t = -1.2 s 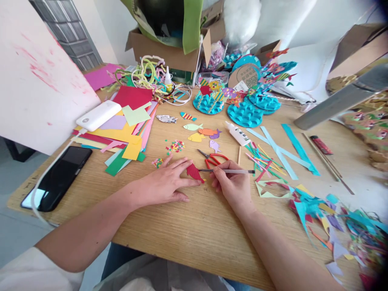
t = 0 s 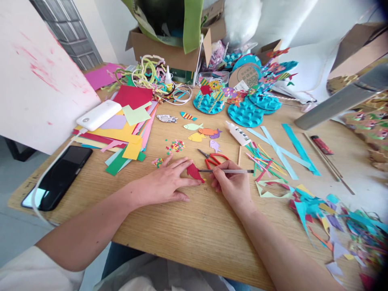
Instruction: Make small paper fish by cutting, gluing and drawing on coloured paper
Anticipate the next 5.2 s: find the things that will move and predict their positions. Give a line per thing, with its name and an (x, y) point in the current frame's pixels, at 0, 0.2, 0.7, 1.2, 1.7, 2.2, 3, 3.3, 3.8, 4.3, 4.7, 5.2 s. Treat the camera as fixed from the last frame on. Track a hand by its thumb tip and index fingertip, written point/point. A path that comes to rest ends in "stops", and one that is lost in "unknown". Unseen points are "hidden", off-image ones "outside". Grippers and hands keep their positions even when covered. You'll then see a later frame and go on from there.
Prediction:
grey pen with black end: (226, 171) (226, 171) (226, 172) (226, 172) (226, 172) (226, 172) (225, 173) (225, 173) (227, 174) (243, 177) (242, 171) (232, 171)
right hand: (210, 166)/(216, 172) (210, 167)/(216, 173) (210, 166)/(216, 172) (209, 167)/(216, 173) (209, 168)/(216, 174) (209, 169)/(216, 174) (208, 170)/(215, 176) (208, 170)/(215, 176) (209, 172)/(217, 177) (228, 166)/(230, 174) (226, 167)/(230, 173) (217, 166)/(222, 171)

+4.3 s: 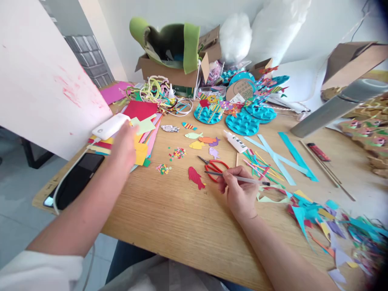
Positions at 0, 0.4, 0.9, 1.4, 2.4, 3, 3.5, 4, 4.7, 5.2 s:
grey pen with black end: (237, 179) (236, 174) (227, 174) (223, 173) stops
right hand: (223, 169)/(226, 176) (222, 171)/(226, 176) (214, 169)/(219, 174) (210, 167)/(216, 173) stops

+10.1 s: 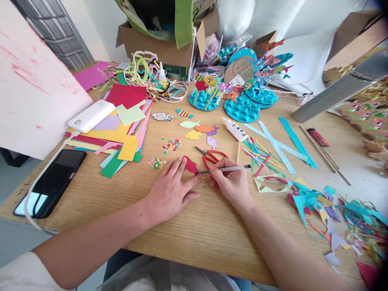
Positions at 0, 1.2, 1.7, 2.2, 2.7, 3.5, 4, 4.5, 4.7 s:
grey pen with black end: (224, 170) (228, 168) (226, 168) (233, 169) (225, 170) (212, 171) (214, 172) (213, 167) (214, 175)
red paper fish: (192, 167) (192, 167) (192, 167) (192, 167) (191, 167) (190, 168) (196, 163) (203, 152) (197, 165)
right hand: (207, 167)/(214, 172) (211, 167)/(216, 171) (209, 167)/(216, 170) (215, 163)/(221, 169) (215, 164)/(208, 162) (195, 183)/(197, 169) (202, 174)/(202, 174) (205, 173)/(198, 164) (201, 178)/(199, 178)

